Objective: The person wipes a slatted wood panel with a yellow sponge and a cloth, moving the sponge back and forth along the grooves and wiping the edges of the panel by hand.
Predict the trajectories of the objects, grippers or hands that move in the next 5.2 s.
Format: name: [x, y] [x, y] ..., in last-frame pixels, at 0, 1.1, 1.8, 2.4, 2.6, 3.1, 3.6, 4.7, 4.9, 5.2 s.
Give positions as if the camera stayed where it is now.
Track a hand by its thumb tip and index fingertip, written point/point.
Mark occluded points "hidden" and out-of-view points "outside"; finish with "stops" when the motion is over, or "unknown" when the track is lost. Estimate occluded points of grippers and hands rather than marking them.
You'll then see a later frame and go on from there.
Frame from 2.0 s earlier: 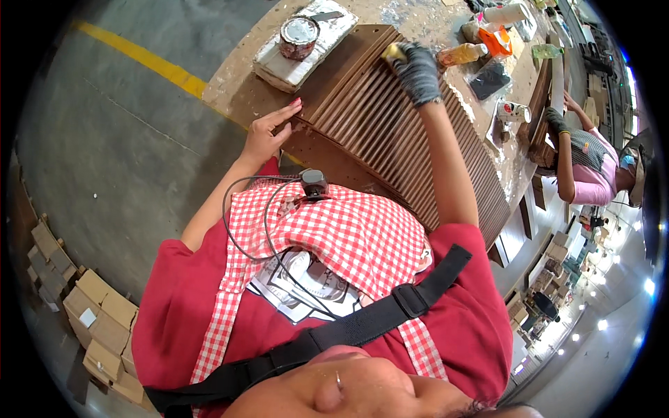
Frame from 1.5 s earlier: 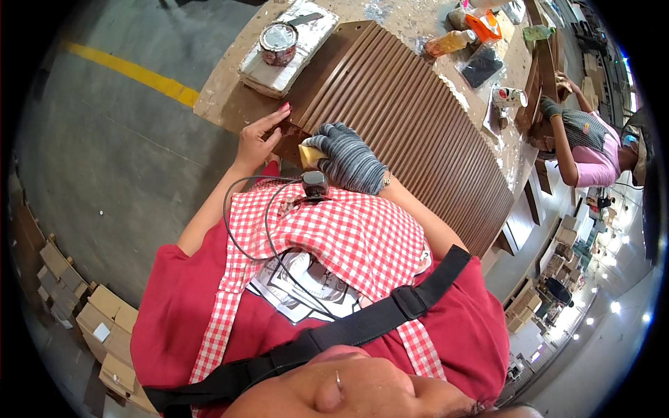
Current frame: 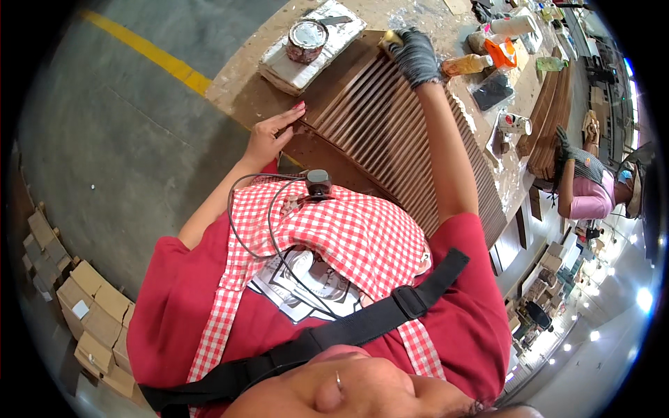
yellow sponge: [390, 40] [394, 29] [482, 210] [461, 115] [450, 86] [420, 128] [382, 170] [403, 135] [364, 180] [360, 184]
left hand: [290, 130]/[302, 111] [285, 129]/[299, 110] [245, 35]/[255, 25] [288, 30]/[297, 24] [290, 35]/[300, 28] [290, 37]/[302, 32] [291, 38]/[303, 33] [295, 39]/[307, 36] [291, 38]/[302, 35] [291, 39]/[293, 33]
right hand: [385, 43]/[393, 38] [387, 37]/[396, 30] [490, 220]/[487, 206] [464, 120]/[470, 116] [446, 88]/[455, 80] [416, 134]/[426, 122] [378, 177]/[389, 160] [396, 140]/[407, 129] [360, 189]/[370, 172] [354, 196]/[367, 179]

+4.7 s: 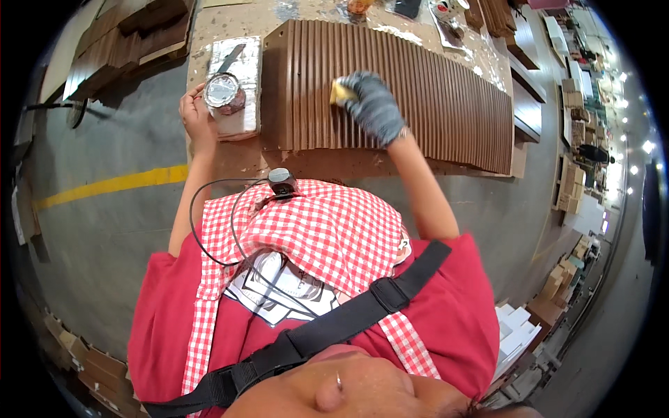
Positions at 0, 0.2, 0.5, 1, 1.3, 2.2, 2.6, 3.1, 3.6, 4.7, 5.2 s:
yellow sponge: [341, 93] [339, 155] [338, 160] [338, 158] [347, 148] [391, 120] [477, 108] [446, 70] [444, 142] [436, 142] [433, 57]
left hand: [198, 98]/[205, 87] [195, 99]/[201, 89] [197, 99]/[195, 93] [182, 101]/[183, 94] [179, 102]/[172, 93] [139, 125]/[130, 116] [123, 129]/[118, 124] [115, 128]/[108, 124] [111, 128]/[104, 124] [120, 126]/[115, 124] [121, 112]/[128, 109]
right hand: [339, 102]/[340, 86] [342, 164]/[339, 145] [341, 174]/[339, 152] [340, 169]/[343, 149] [343, 159]/[356, 135] [413, 116]/[387, 107] [481, 108]/[480, 102] [448, 72]/[448, 63] [446, 144]/[443, 137] [436, 143]/[438, 132] [445, 66]/[447, 60]

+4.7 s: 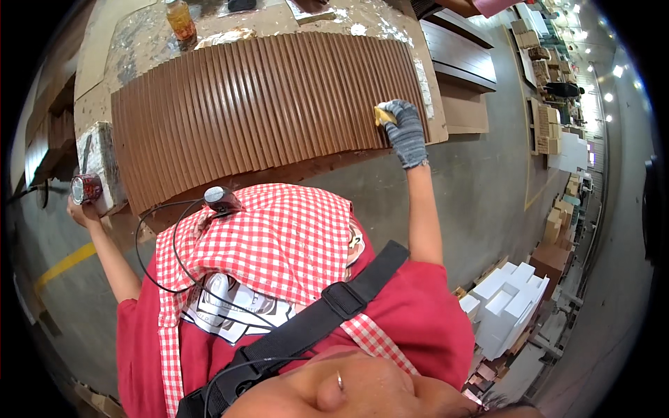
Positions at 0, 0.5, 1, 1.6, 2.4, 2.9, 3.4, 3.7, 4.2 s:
yellow sponge: [383, 116] [361, 31] [374, 28] [377, 53] [390, 87] [399, 114] [393, 137] [389, 125] [359, 87]
left hand: [83, 188]/[78, 189] [80, 175]/[85, 171] [81, 170]/[85, 169] [82, 171]/[86, 171] [83, 166]/[87, 165] [89, 163]/[91, 163] [88, 153]/[91, 149] [84, 161]/[89, 156] [87, 172]/[91, 166]
right hand: [383, 117]/[381, 105] [376, 37]/[377, 29] [377, 28]/[378, 20] [380, 54]/[381, 47] [392, 90]/[395, 82] [397, 113]/[401, 104] [393, 139]/[401, 127] [388, 133]/[399, 124] [366, 91]/[367, 78]

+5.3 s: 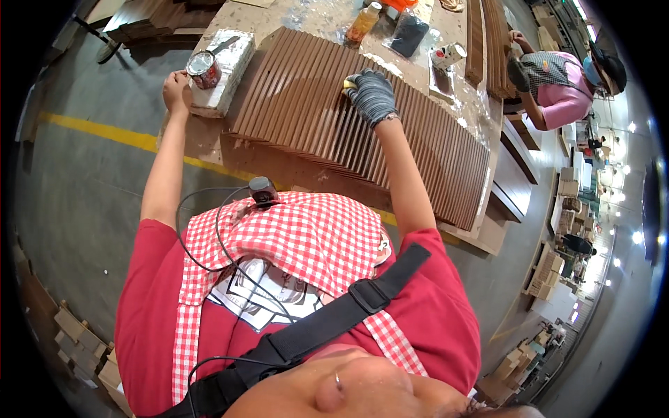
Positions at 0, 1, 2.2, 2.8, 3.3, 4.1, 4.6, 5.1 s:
yellow sponge: [349, 86] [332, 179] [367, 61] [449, 94] [454, 93] stops
stained white cloth: [385, 65] [385, 65] [385, 65] [385, 65] [385, 65] [335, 52] [325, 93] [368, 145]
left hand: [180, 73]/[184, 72] [193, 63]/[195, 64] [169, 104]/[165, 106] [158, 111]/[156, 111] [151, 106]/[149, 106] [155, 106]/[151, 107] [177, 94]/[178, 94] [190, 80]/[190, 80]
right hand: [348, 88]/[352, 83] [331, 178]/[336, 159] [369, 63]/[381, 55] [432, 93]/[447, 95] [385, 76]/[391, 68] [329, 62]/[342, 51] [308, 105]/[314, 81] [343, 143]/[345, 123]

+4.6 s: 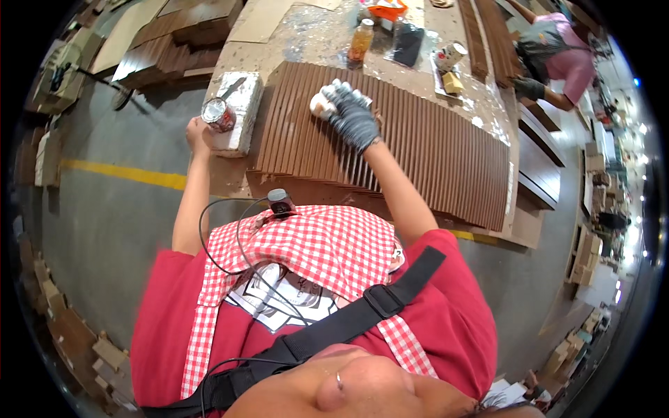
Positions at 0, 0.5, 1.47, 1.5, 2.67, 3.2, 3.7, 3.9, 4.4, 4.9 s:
stained white cloth: [330, 101] [375, 144] [390, 97] [390, 83] [367, 7] [464, 49] [400, 24] [365, 8] outside [278, 73]
plastic bottle of amber liquid: [361, 42] [361, 42] [361, 42] [361, 42] [361, 39] [432, 30] [372, 23] [362, 35] [355, 38] [353, 39]
left hand: [200, 119]/[201, 119] [211, 105]/[211, 105] [199, 115]/[202, 112] [198, 116]/[202, 113] [195, 121]/[197, 119] [202, 114]/[204, 112] [203, 115]/[207, 113] [203, 115]/[207, 113] [204, 115]/[208, 113] [230, 154]/[230, 140]
right hand: [322, 113]/[324, 91] [358, 145]/[357, 126] [395, 96]/[393, 86] [401, 81]/[397, 73] [361, 19]/[369, 8] [410, 40]/[414, 38] [398, 15]/[407, 9] [369, 17]/[372, 6] [355, 11]/[363, 2] [285, 69]/[283, 53]

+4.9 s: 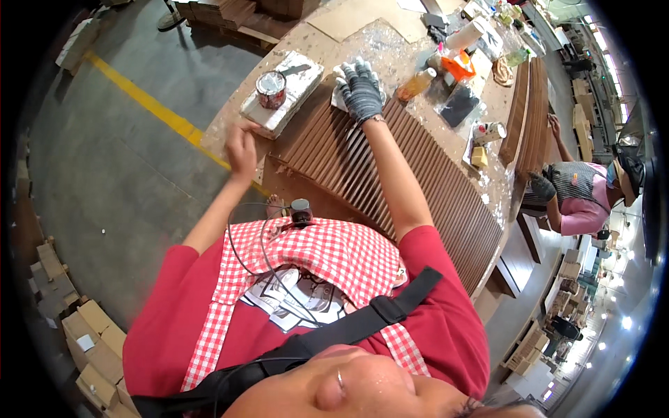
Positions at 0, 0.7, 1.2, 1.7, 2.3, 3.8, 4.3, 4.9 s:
stained white cloth: [347, 87] [304, 161] [345, 96] [350, 98] [351, 88] [347, 86] [345, 88] [353, 83]
left hand: [253, 135]/[259, 123] [283, 170]/[287, 143] [279, 171]/[287, 143] [275, 162]/[287, 141] [357, 128]/[356, 120] [338, 135]/[333, 128] [331, 122]/[334, 120] [330, 112]/[334, 110]
right hand: [340, 82]/[346, 66] [296, 175]/[284, 161] [346, 94]/[344, 82] [342, 92]/[350, 75] [334, 89]/[342, 71] stops

